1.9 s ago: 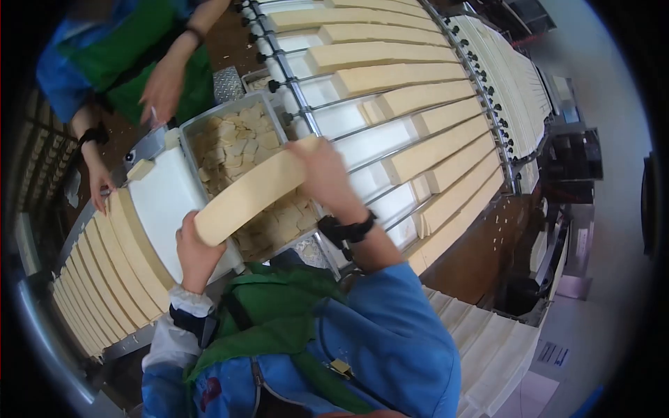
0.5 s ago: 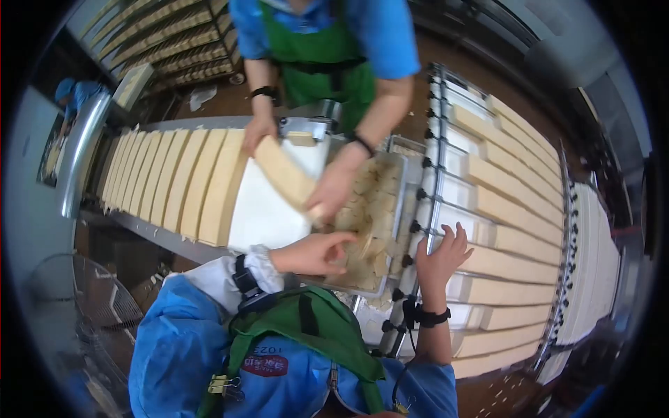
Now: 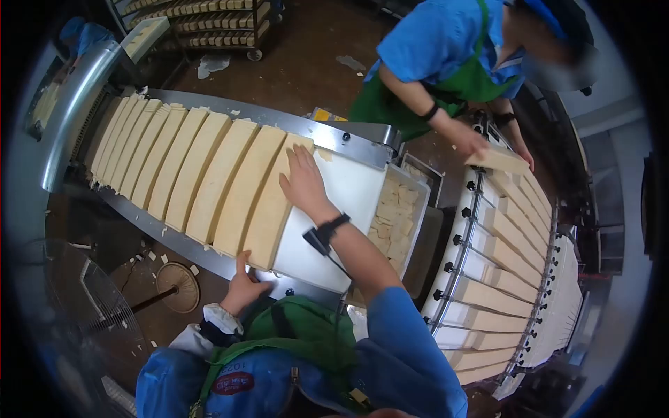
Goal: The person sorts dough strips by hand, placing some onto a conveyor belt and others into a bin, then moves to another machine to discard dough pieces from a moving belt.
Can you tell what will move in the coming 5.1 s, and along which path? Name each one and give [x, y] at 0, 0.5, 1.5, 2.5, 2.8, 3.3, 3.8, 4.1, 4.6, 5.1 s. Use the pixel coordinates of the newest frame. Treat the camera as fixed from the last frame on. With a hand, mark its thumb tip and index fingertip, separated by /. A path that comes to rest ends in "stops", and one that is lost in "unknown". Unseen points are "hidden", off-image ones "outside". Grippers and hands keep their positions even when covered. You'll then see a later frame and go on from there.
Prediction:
long dough strip stack 2: [275, 204] [273, 199] [384, 270] [458, 351] [463, 349] [481, 355] [483, 352] [492, 349] stops
long dough strip stack 3: [247, 191] [247, 191] [247, 191] [247, 191] [247, 191] [247, 191] [247, 191] [247, 191] [247, 191] [305, 214]
small dough offcut 1: hidden hidden hidden hidden hidden hidden [427, 336] [412, 311] hidden hidden
left hand: [270, 283]/[247, 251] [267, 274]/[252, 234] [322, 262]/[324, 233] [436, 356]/[443, 337] [438, 353]/[444, 335] [447, 344]/[448, 330] [425, 332]/[439, 320] [406, 312]/[418, 295] [321, 296]/[322, 273] [290, 280]/[275, 244]
right hand: [283, 172]/[292, 148] [280, 156]/[295, 136] [400, 279]/[412, 262] [481, 328]/[472, 337] [482, 327]/[483, 335] [474, 340]/[486, 337] [447, 347]/[459, 338] [442, 346]/[449, 337] [439, 336]/[445, 327] [307, 172]/[326, 152]

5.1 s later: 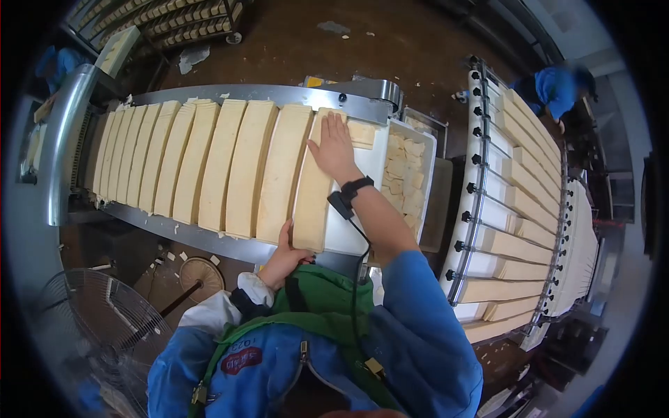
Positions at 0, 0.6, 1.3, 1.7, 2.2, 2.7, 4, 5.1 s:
long dough strip stack 3: [315, 183] [343, 187] [473, 203] [487, 206] [494, 213] [508, 217] [519, 251] [519, 251]
long dough strip stack 4: [282, 172] [282, 172] [282, 172] [282, 172] [282, 172] [282, 172] [282, 172] [265, 178]
left hand: [310, 252]/[290, 218] [330, 244]/[315, 210] [435, 213]/[442, 183] [492, 209]/[493, 182] [494, 207]/[491, 187] [483, 203]/[484, 198] [348, 259]/[325, 252] [285, 244]/[261, 220]
right hand: [309, 140]/[325, 116] [352, 138]/[371, 124] [497, 216]/[505, 197] [511, 204]/[509, 209] [516, 213]/[520, 227] [496, 216]/[502, 217] [391, 173]/[406, 148] [277, 133]/[287, 111]

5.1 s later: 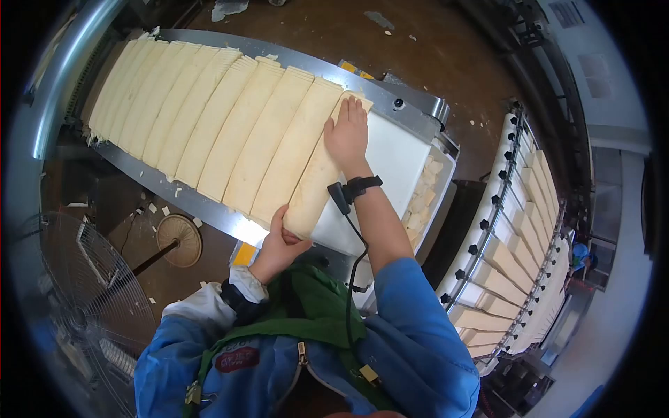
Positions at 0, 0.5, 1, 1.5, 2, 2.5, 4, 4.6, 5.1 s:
long dough strip stack 4: [322, 172] [358, 187] [407, 232] [466, 295] [467, 291] [482, 300] [492, 300] stops
long dough strip stack 5: [294, 154] [294, 154] [294, 154] [294, 154] [294, 154] [294, 154] [294, 154] [355, 188] [389, 210]
left hand: [310, 242]/[287, 208] [334, 246]/[316, 210] [352, 236]/[357, 208] [461, 313]/[476, 290] [468, 302]/[474, 284] [468, 300]/[470, 278] [335, 261]/[312, 226] [347, 253]/[323, 216] [363, 243]/[357, 212]
right hand: [329, 119]/[347, 99] [375, 135]/[401, 125] [439, 243]/[446, 226] [479, 306]/[487, 289] [490, 292]/[491, 303] [475, 308]/[477, 310] [383, 157]/[395, 132] [370, 136]/[390, 119] [429, 216]/[433, 194]

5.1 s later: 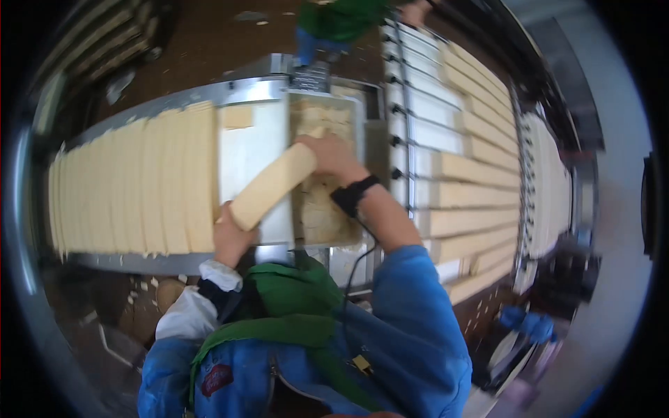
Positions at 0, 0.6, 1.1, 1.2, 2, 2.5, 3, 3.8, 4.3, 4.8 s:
long dough strip stack 5: [274, 183] [429, 291] [432, 283] [431, 282] [471, 276] [469, 269] [469, 269] [469, 269] [469, 269] hidden
long dough strip stack 6: [201, 178] [201, 178] [201, 178] [201, 178] [201, 178] [201, 178] [197, 184] [240, 186] [332, 188] [440, 133]
left hand: [254, 228]/[232, 202] [402, 317]/[404, 286] [417, 306]/[418, 286] [418, 304]/[417, 284] [420, 287]/[431, 269] [307, 250]/[293, 224] [213, 253]/[189, 231] [225, 240]/[200, 204] [275, 211]/[264, 180] [419, 135]/[417, 102]
right hand: [306, 167]/[298, 144] [452, 290]/[459, 270] [465, 252]/[460, 264] [464, 252]/[461, 263] [429, 292]/[443, 274] [396, 256]/[410, 233] [186, 145]/[189, 117] [256, 150]/[281, 123] [371, 188]/[369, 167] [454, 134]/[463, 130]

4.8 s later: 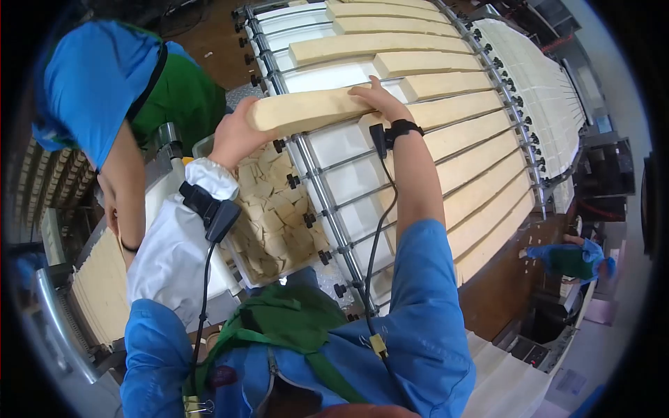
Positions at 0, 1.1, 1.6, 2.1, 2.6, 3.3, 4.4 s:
long dough strip stack 6: [310, 109] [362, 111] [362, 111] [362, 111] [362, 111] [362, 111] hidden
small dough offcut 2: hidden [283, 127] [294, 118] [238, 125] hidden hidden hidden
left hand: [273, 133]/[255, 98] [256, 207]/[251, 193] [203, 301]/[200, 294] [203, 301]/[200, 295] [192, 301]/[187, 293] [174, 300]/[163, 288] [93, 352]/[74, 362]
right hand: [349, 92]/[369, 78] [313, 239]/[317, 220] [301, 129]/[308, 128] [265, 120]/[265, 98] [277, 233]/[286, 205] [371, 210]/[374, 209] [199, 303]/[198, 291]

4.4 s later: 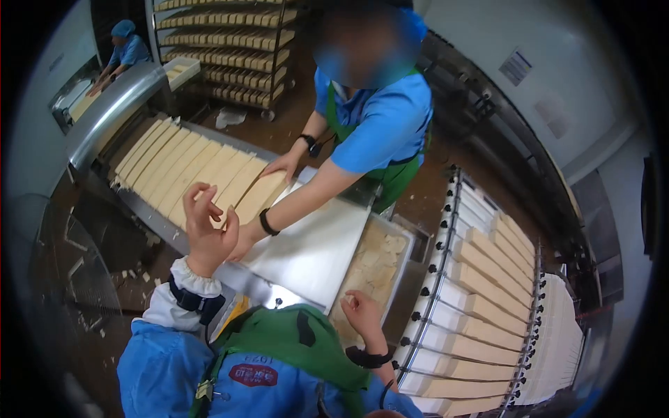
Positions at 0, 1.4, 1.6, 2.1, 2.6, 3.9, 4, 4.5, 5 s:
long dough strip stack 7: [235, 188] [228, 199] [252, 207] [294, 254] [419, 311] [469, 320] stops
short dough strip stack: hidden hidden hidden hidden hidden [461, 318] [462, 331] [463, 341] [467, 338]
small dough offcut 3: hidden hidden hidden hidden hidden [434, 308] [439, 323] [423, 312] [406, 299]
left hand: [227, 210]/[212, 183] [218, 240]/[207, 223] [229, 247]/[221, 226] [250, 261]/[256, 234] [378, 307]/[391, 284] [432, 310]/[438, 300] [437, 323]/[443, 316] [440, 335]/[440, 334] [390, 290]/[388, 280]
right hand: [344, 300]/[349, 293] [240, 166]/[253, 160] [268, 180]/[285, 177] [318, 268]/[326, 249] [440, 323]/[452, 311] [445, 321]/[461, 318] [449, 334]/[461, 331] [452, 348]/[466, 345] [424, 330]/[434, 321]

